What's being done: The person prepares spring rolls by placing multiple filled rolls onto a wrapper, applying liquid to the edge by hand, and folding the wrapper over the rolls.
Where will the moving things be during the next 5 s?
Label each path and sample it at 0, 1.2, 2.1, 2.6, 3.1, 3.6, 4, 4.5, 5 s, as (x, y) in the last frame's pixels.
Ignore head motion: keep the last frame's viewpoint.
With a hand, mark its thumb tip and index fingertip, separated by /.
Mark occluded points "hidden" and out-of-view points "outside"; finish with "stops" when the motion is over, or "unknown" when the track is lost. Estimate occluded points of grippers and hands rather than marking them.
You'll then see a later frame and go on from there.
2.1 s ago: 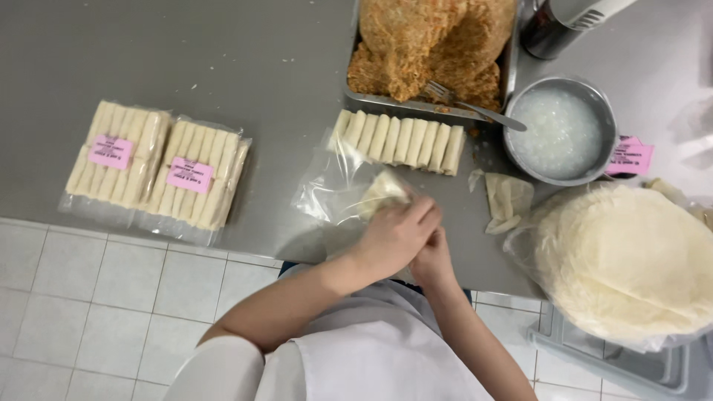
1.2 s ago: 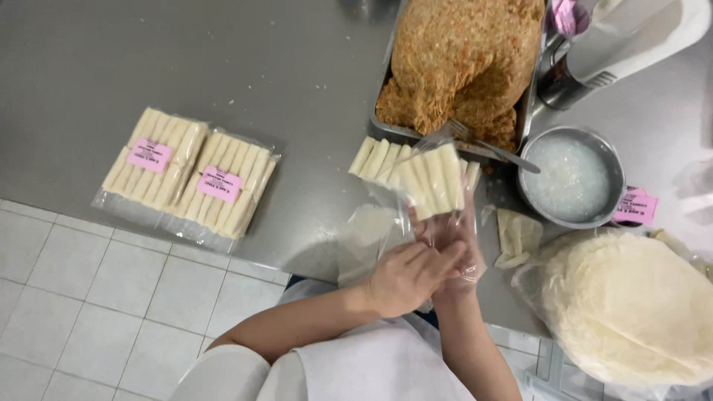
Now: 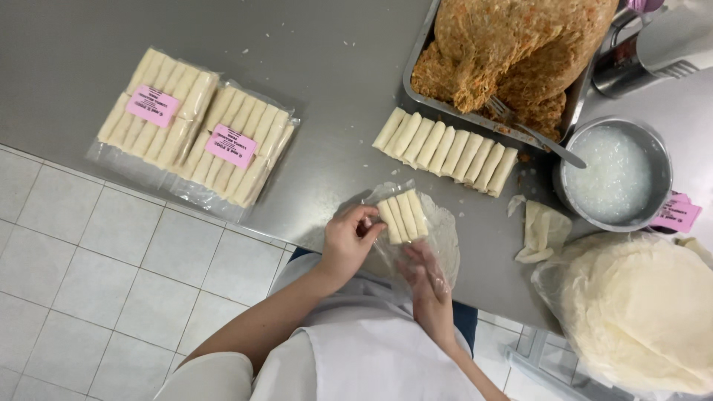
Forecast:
clear plastic bag of spring rolls: (410, 234) (399, 224) (399, 224) (399, 224) (399, 224) (399, 224) (399, 224) (399, 235) (395, 227)
pair of spring rolls: (394, 131) (364, 162) (403, 171) (485, 189) (600, 179) (615, 183) (585, 211) (427, 305) (383, 256)
left hand: (384, 226)/(378, 216) (368, 141)/(384, 140) (404, 171)/(408, 149) (488, 201)/(478, 162) (410, 245)/(415, 210) (402, 292)/(412, 261) (406, 289)/(414, 285) (412, 278)/(410, 278) (414, 291)/(415, 289)
right hand: (420, 266)/(414, 242) (398, 143)/(387, 140) (407, 168)/(417, 158) (479, 204)/(509, 183) (600, 195)/(600, 169) (620, 197)/(613, 170) (582, 223)/(594, 198) (442, 324)/(432, 292) (393, 298)/(395, 265)

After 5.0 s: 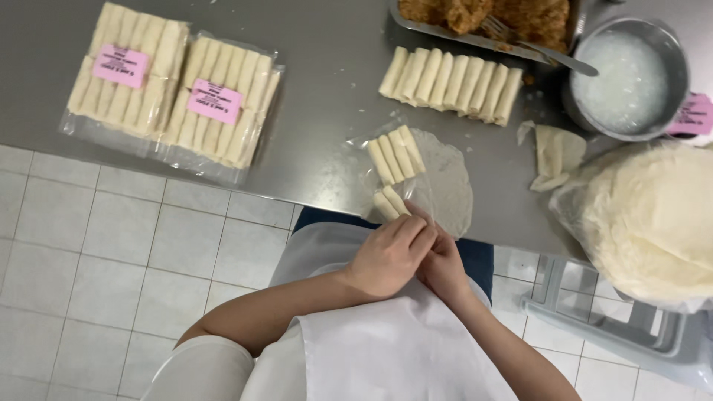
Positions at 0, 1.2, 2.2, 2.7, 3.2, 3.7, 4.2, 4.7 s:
clear plastic bag of spring rolls: (401, 173) (394, 171) (378, 160) (389, 165) stops
pair of spring rolls: (392, 205) (371, 165) hidden hidden hidden hidden hidden hidden
bunch of four spring rolls: (417, 77) (417, 77) (417, 77) (416, 86) (377, 88) (359, 101) (361, 105) (395, 110)
left hand: (429, 235)/(430, 233) (411, 243)/(401, 243) (418, 230)/(415, 162) (431, 231)/(441, 179) (382, 75)/(390, 67) (363, 93)/(370, 88) (366, 98)/(374, 83) (395, 102)/(401, 92)
right hand: (408, 248)/(406, 214) (394, 203)/(383, 190) (420, 196)/(423, 155) (419, 102)/(380, 78) (378, 90)/(380, 63) (430, 100)/(420, 95) (417, 77)/(409, 44) (404, 121)/(412, 97)

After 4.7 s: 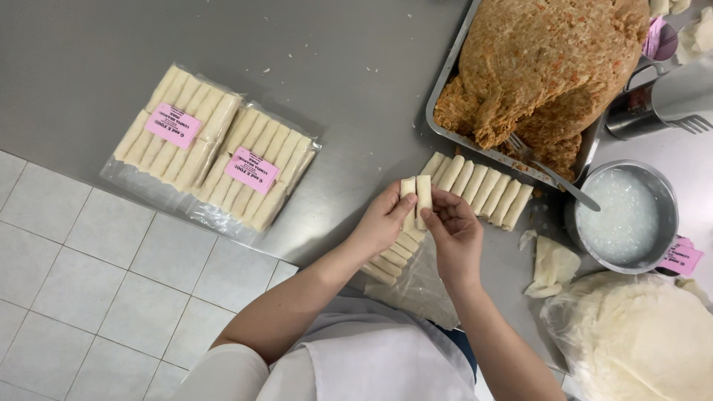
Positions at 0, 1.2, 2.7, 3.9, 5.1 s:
bunch of four spring rolls: (416, 202) (402, 195) (396, 194) (462, 236) (472, 256)
left hand: (416, 192)/(423, 182) (408, 186)/(406, 174) (421, 195)/(408, 177) (478, 241)/(470, 213) (487, 298)/(498, 203)
right hand: (421, 213)/(432, 192) (417, 205)/(420, 182) (456, 197)/(450, 185) (473, 250)/(491, 235) (483, 235)/(491, 212)

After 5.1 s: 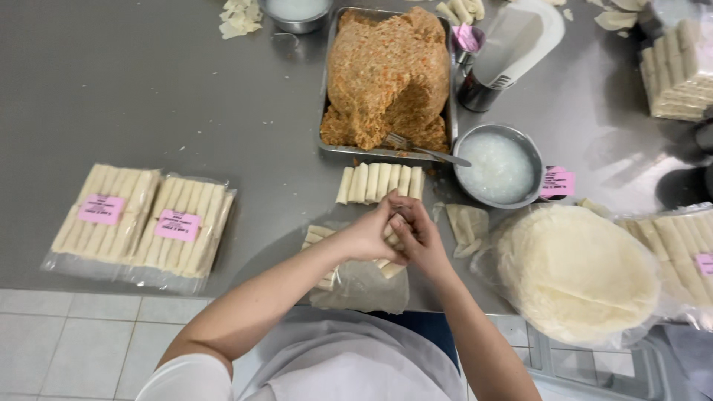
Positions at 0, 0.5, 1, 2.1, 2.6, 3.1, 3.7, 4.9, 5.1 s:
clear plastic bag of spring rolls: (334, 256) (334, 256) (334, 256) (345, 264) (343, 268) (339, 258) (341, 263) (335, 260) (335, 260)
bunch of four spring rolls: (394, 243) (419, 226) (429, 242) (391, 284) (369, 272) (357, 261) stops
pair of spring rolls: (349, 185) (349, 185) (349, 185) (349, 185) (349, 185) (349, 185) (349, 185) (322, 211) (297, 218)
left hand: (413, 271)/(398, 192) (403, 220)/(390, 181) (423, 213)/(427, 212) (359, 302)/(385, 241) (341, 315)/(340, 229) (362, 322)/(338, 235) (360, 324)/(355, 251) (322, 202)/(329, 192) (304, 206)/(306, 204)
right hand: (396, 221)/(395, 201) (445, 210)/(451, 197) (423, 258)/(439, 227) (393, 294)/(401, 269) (371, 284)/(374, 261) (368, 274)/(375, 248) (370, 291)/(396, 257) (338, 198)/(325, 197) (365, 202)/(345, 197)

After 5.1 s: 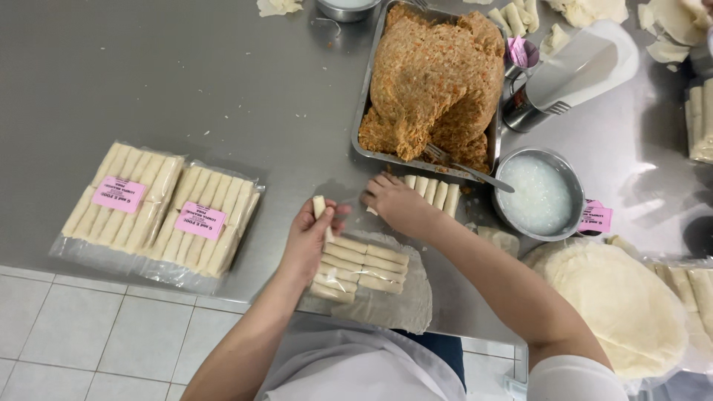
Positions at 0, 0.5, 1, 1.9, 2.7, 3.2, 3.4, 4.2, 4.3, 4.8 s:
pair of spring rolls: (323, 218) (389, 234) (400, 239) (530, 200) (527, 221) (440, 302) (426, 303) (385, 305) stops
left hand: (332, 207)/(333, 205) (381, 236)/(383, 215) (406, 243)/(403, 223) (360, 255)/(352, 242) (411, 300)/(405, 296) (414, 300)/(412, 295) (411, 303)/(409, 296) (414, 303)/(423, 295) (404, 279)/(420, 261) (382, 321)/(364, 253)
right hand: (391, 208)/(371, 200) (409, 235)/(400, 213) (402, 252)/(411, 238) (533, 210)/(535, 189) (534, 234)/(524, 214) (432, 310)/(441, 297) (424, 313)/(427, 288) (416, 317)/(407, 296) (421, 318)/(410, 299) (407, 278)/(413, 254)

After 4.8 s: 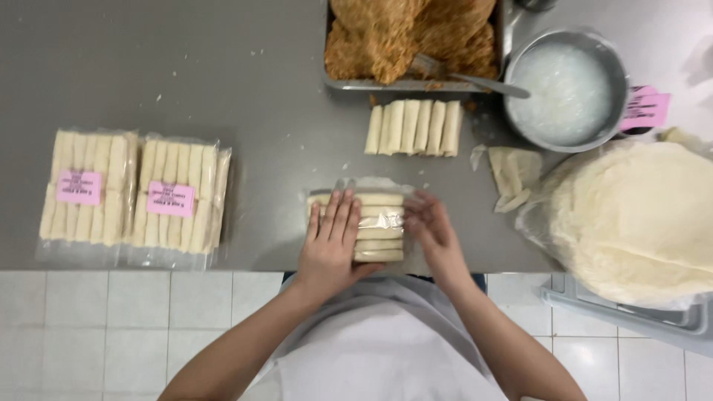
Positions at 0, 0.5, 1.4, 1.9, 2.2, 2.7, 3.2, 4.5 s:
clear plastic bag of spring rolls: (359, 226) (359, 226) (359, 226) (359, 226) (359, 226) (359, 226) (359, 226) (371, 233)
pink paper label: (646, 109) (646, 109) (619, 105) (625, 109) (686, 123) (421, 215) (447, 194) (372, 251)
left hand: (388, 269)/(358, 202) (390, 257)/(364, 196) (379, 237)/(359, 181) (376, 230)/(365, 185) unknown
right hand: (412, 220)/(416, 192) (658, 104)/(659, 109) (647, 107)/(629, 95) (651, 115)/(624, 101) (676, 128)/(673, 118) (436, 208)/(442, 182) (457, 212)/(450, 200) (437, 217)/(379, 245)

